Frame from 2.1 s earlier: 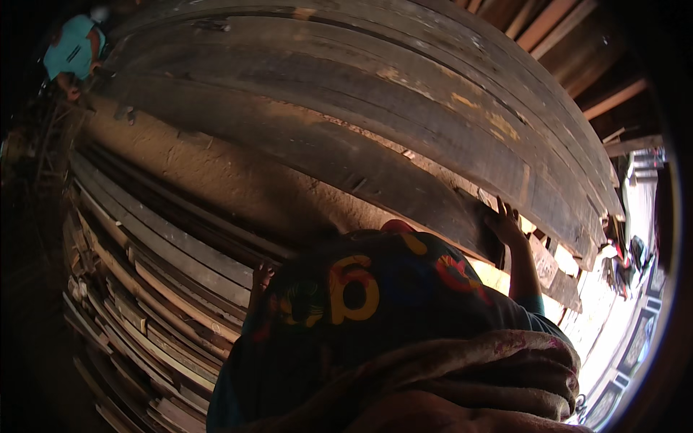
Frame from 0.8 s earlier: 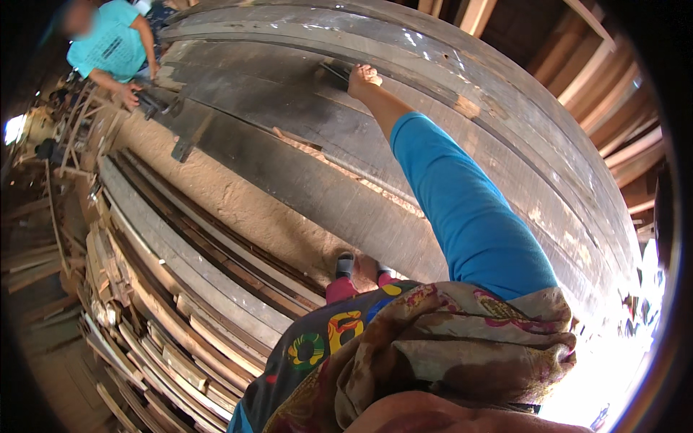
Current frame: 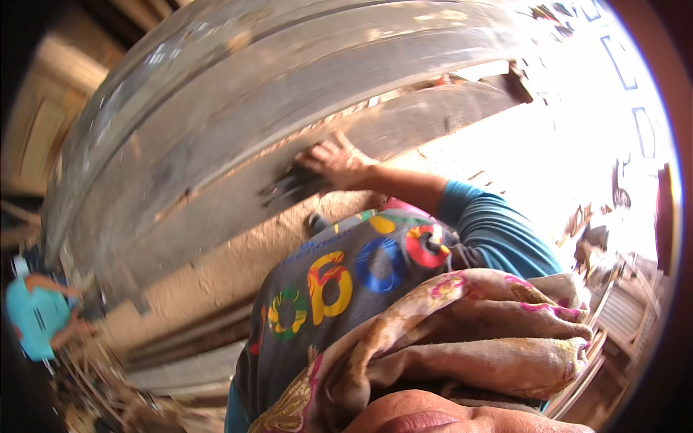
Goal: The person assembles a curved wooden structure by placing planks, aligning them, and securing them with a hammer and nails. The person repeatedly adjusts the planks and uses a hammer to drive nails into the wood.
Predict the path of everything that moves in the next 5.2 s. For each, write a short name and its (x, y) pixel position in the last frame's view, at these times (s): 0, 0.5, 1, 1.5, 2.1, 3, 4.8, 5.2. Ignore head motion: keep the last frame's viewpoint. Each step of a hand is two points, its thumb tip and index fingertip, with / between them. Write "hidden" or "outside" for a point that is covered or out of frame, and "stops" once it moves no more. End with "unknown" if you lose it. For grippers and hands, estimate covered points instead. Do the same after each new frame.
black metal pincers: (290, 186) (333, 148) stops
wide dark plank with pale end patch: (244, 135) (244, 135) (244, 135) (244, 135) (244, 135) (503, 46) (526, 10) (526, 10)
left hand: (282, 271)/(285, 272) (386, 177)/(379, 181) (516, 120)/(507, 121) (561, 77)/(551, 81) (569, 73)/(557, 75) (536, 49)/(528, 51) (567, 67)/(555, 76) (568, 93)/(561, 102)
right hand: (324, 195)/(299, 157) (469, 145)/(469, 119) (520, 163)/(519, 159) (562, 160)/(562, 160) (588, 105)/(587, 103) (547, 44)/(535, 48) unknown

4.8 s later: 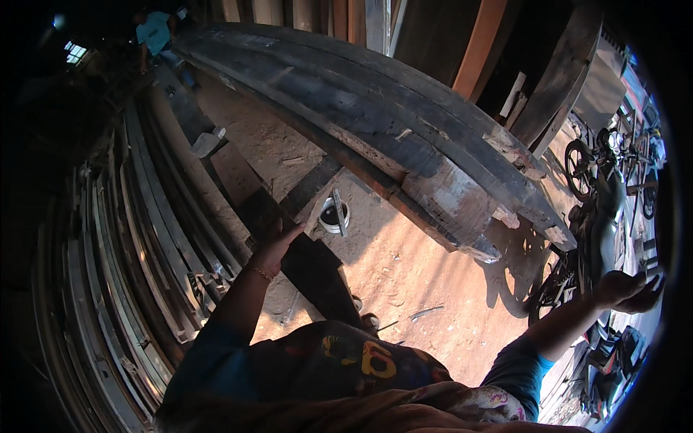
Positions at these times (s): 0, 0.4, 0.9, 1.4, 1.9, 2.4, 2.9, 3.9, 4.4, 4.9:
short light board with holes: (233, 171) (233, 171) (233, 171) (233, 171) (233, 171) (233, 171) (233, 171) (284, 129) (327, 68) (327, 68)
small grey wood block: (207, 144) (207, 144) (207, 144) (207, 144) (207, 144) (207, 144) (207, 144) (207, 144) (207, 144) (240, 78)
long dark plank with pointed end: (265, 216) (265, 216) (265, 216) (265, 216) (277, 217) (317, 185) (235, 112) stops
left hand: (304, 223)/(282, 215) (277, 265)/(258, 253) (290, 296)/(260, 285) (287, 290)/(262, 283) (262, 328)/(264, 332) (288, 299)/(279, 302) (263, 314)/(253, 320) (190, 299)/(193, 305) (179, 230)/(181, 235) (193, 161)/(195, 162)

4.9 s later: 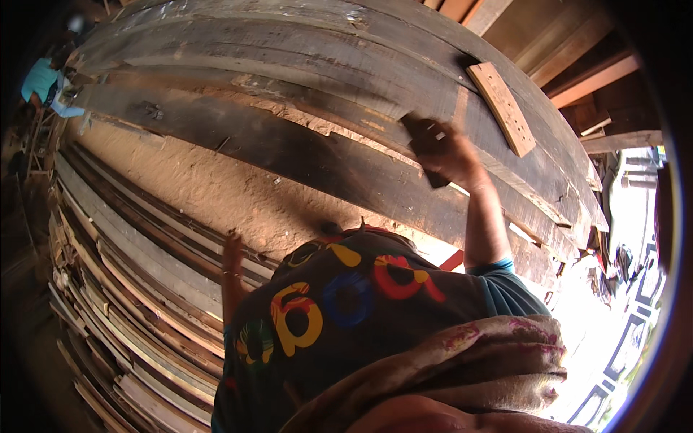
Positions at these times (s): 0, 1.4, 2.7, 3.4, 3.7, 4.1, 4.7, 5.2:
black metal pincers: (151, 110) (162, 103) (289, 4) (269, 12) stops
black crowbar: hidden hidden hidden (83, 89) (83, 89) (80, 88) (77, 67) (129, 17)
hammer with dark handle: hidden hidden hidden (73, 94) (73, 94) (73, 94) (78, 94) (78, 76)
left hand: (242, 233)/(240, 228) (161, 177)/(164, 177) (132, 194)/(136, 196) (110, 155)/(111, 157) (73, 119)/(73, 119) (82, 96)/(82, 90) (83, 97)/(84, 92) (85, 75)/(85, 71)
right hand: (421, 153)/(421, 121) (172, 110)/(171, 98) (286, 14)/(322, 7) (129, 108)/(131, 91) (105, 97)/(107, 82) (82, 99)/(84, 89) (76, 83)/(83, 82) (131, 40)/(135, 32)

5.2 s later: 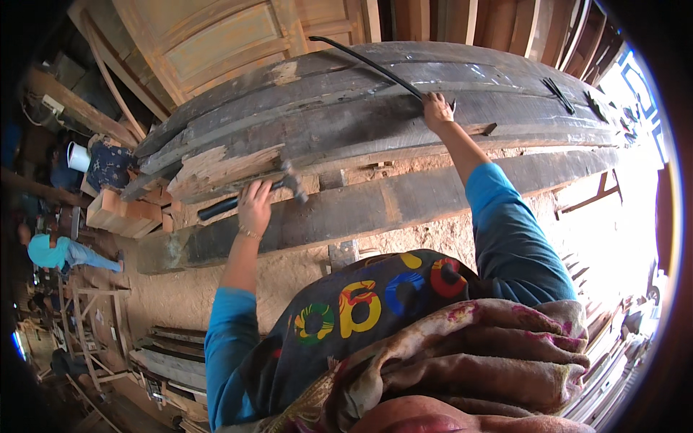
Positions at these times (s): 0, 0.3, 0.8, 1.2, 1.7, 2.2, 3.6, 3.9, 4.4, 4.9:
black crowbar: (379, 69) (388, 80) (388, 80) (388, 80) (388, 80) (388, 80) (388, 80) (388, 80) (355, 84) (549, 101)
hammer with dark handle: (258, 195) (312, 131) (347, 88) stops
left hand: (270, 193)/(269, 182) (324, 133)/(329, 127) (434, 130)/(446, 101) (500, 205)/(508, 175) (505, 207)/(498, 176) (570, 175)/(566, 161) (522, 148)/(516, 131) (395, 92)/(376, 90) (361, 86)/(363, 90) (546, 103)/(539, 103)
right hand: (423, 105)/(420, 94) (444, 207)/(443, 189) (482, 331)/(489, 324) (491, 318)/(493, 316) (511, 326)/(512, 328) (539, 292)/(539, 293) (561, 175)/(556, 155) (563, 170)/(561, 158) (562, 163)/(562, 156) (562, 147)/(555, 126)

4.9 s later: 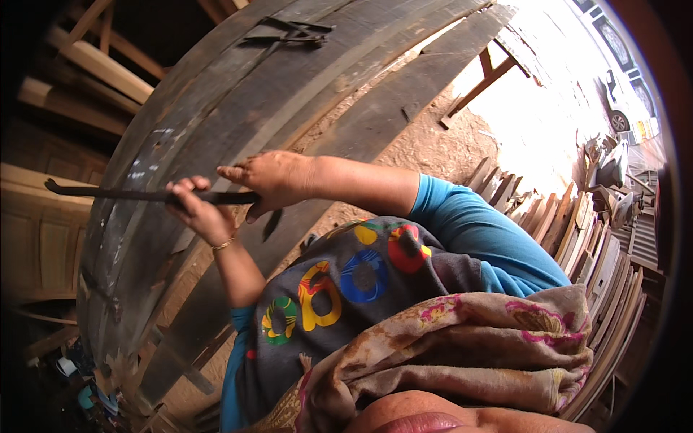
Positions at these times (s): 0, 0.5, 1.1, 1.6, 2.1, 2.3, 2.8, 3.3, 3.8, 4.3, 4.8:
black crowbar: (162, 197) (423, 79) (484, 128) (442, 190) (405, 222) (407, 246) (401, 256) (397, 254) (406, 269) (341, 230) (312, 236)
left hand: (176, 182)/(179, 181) (365, 147)/(338, 131) (334, 161)/(288, 151) (284, 251)/(250, 213) (272, 270)/(247, 227) (275, 270)/(249, 225) (279, 273)/(259, 224) unknown
right hand: (254, 213)/(234, 174) (499, 134)/(503, 135) (546, 162)/(550, 162) (450, 263)/(452, 258) (410, 298)/(414, 284) (409, 302)/(414, 284) (399, 283)/(409, 265) (395, 279)/(401, 262) (411, 279)/(407, 270) (334, 214)/(334, 213) (306, 213)/(327, 201)

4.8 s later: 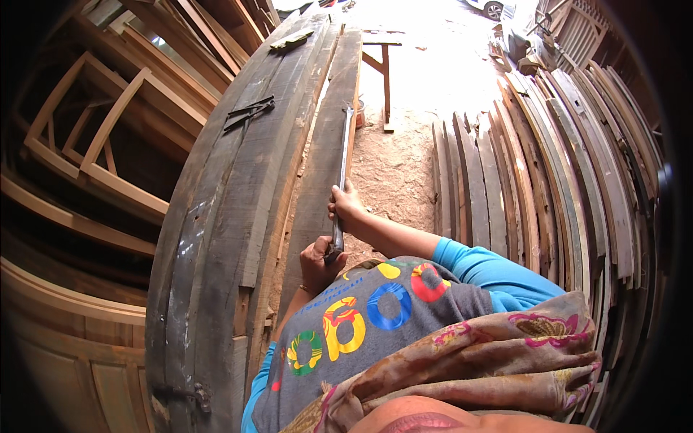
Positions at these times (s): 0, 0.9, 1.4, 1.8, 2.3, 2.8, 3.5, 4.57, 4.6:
black crowbar: (341, 182) (321, 156) (344, 214) (355, 179) (344, 194) (335, 178) (329, 166) stops
left hand: (349, 252)/(332, 243) (283, 196)/(297, 213) (352, 216)/(335, 225) (356, 231)/(332, 238) (346, 240)/(324, 252) (344, 251)/(320, 246) (319, 217)/(315, 227) (296, 215)/(308, 235) (293, 217)/(306, 238)
right hand: (331, 187)/(339, 177) (301, 161)/(314, 150) (339, 200)/(336, 204) (346, 179)/(350, 173) (332, 198)/(338, 188) (322, 190)/(339, 175) (314, 169)/(331, 155) (309, 187)/(331, 163) (307, 190)/(330, 166)

